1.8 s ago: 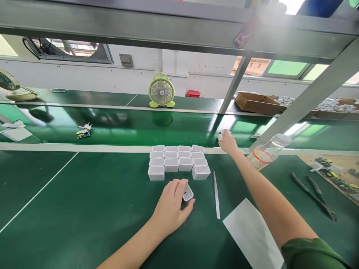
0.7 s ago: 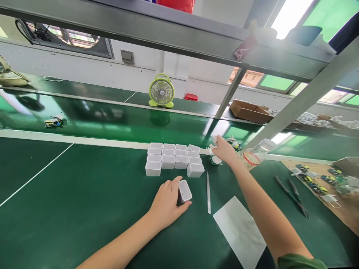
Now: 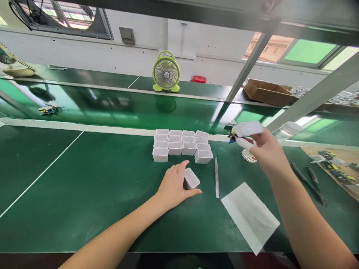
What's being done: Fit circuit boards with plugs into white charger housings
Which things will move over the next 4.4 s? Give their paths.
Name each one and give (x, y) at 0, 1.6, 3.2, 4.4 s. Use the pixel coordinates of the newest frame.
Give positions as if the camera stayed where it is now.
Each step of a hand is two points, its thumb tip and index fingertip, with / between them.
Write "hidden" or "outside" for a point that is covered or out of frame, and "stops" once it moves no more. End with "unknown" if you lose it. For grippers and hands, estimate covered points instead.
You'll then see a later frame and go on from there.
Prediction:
white charger housing: (191, 179) (197, 195) (198, 194) (198, 192)
left hand: (200, 193)/(190, 165) (211, 211)/(205, 179) (212, 212)/(205, 179) (211, 207)/(204, 179)

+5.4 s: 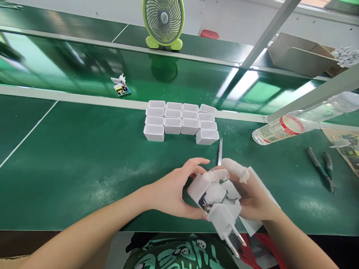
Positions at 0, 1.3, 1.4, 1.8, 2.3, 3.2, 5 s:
white charger housing: (202, 190) (203, 169) (204, 169) (208, 170) (203, 172) (199, 170) (195, 168)
circuit board with white plug: (219, 205) (200, 165) (200, 165) (202, 168) stops
left hand: (207, 218)/(211, 162) (193, 169)/(201, 165) (193, 170)/(201, 166) (192, 175)/(199, 177) (208, 182)/(199, 168) (202, 179)/(198, 170) (181, 160)/(185, 151)
right hand: (217, 197)/(220, 162) (210, 175)/(220, 182) (209, 175)/(218, 181) (209, 176)/(208, 166) (207, 179)/(204, 170) unknown

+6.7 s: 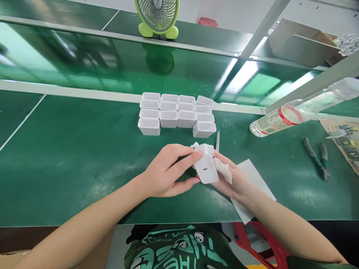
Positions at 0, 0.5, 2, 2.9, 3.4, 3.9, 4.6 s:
white charger housing: (206, 167) (201, 162) (197, 161) stops
circuit board with white plug: (202, 150) (223, 163) (190, 162) stops
metal tweezers: (218, 142) (218, 142) (251, 146) (237, 146) (232, 148) (237, 148) (232, 150)
left hand: (197, 180)/(205, 154) (185, 182)/(185, 145) (196, 175)/(188, 155) (200, 176)/(186, 157) stops
right hand: (212, 159)/(199, 149) (207, 172)/(203, 167) (233, 147)/(232, 144) (225, 150)/(229, 148) (220, 152)/(224, 150) stops

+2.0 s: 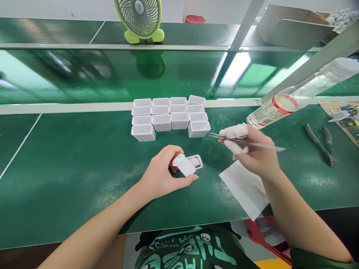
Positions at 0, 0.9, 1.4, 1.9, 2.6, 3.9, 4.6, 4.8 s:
metal tweezers: (246, 142) (231, 144) (226, 146) (230, 146) (226, 148) (237, 151) (243, 152) (242, 153)
left hand: (194, 177)/(184, 158) (197, 178)/(182, 160) (197, 179)/(183, 160) (198, 178)/(183, 159) (197, 178)/(183, 160) (193, 179)/(191, 157) stops
right hand: (228, 144)/(226, 142) (219, 148)/(224, 147) (215, 152)/(219, 149) (218, 152)/(222, 149) (216, 153)/(220, 150) (222, 157)/(229, 155) (227, 160)/(231, 157) (225, 160)/(228, 157)

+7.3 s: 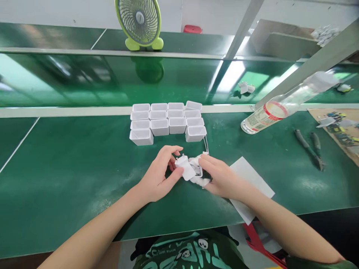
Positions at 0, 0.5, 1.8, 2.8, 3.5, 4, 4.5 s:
white charger housing: (195, 170) (219, 76) (169, 88) stops
circuit board with white plug: (187, 168) (227, 65) (171, 75) stops
white charger housing: (141, 137) (135, 133) (180, 163) (179, 172) (182, 175) (178, 180) (178, 179)
circuit board with white plug: (245, 89) hidden (234, 119) hidden (220, 192) (206, 188) (203, 187)
left hand: (185, 168)/(186, 151) (157, 143)/(151, 132) (184, 172)/(181, 142) (188, 179)/(183, 150) (189, 185)/(189, 156) (194, 191)/(189, 159) (194, 191)/(189, 159)
right hand: (200, 176)/(202, 172) (218, 91)/(220, 85) (228, 106)/(232, 103) unknown

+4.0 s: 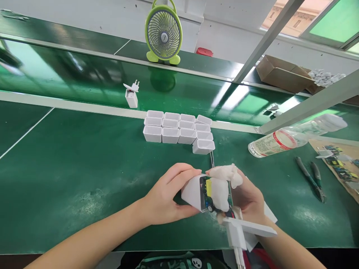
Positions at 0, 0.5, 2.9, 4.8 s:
white charger housing: (195, 193) (195, 192) (211, 200) (208, 190)
circuit board with white plug: (224, 205) (220, 204) (208, 205) (202, 184)
left hand: (202, 207)/(203, 173) (202, 207)/(203, 173) (197, 227)/(203, 170) (195, 194)/(202, 177)
right hand: (216, 218)/(218, 176) (212, 212)/(214, 177) unknown

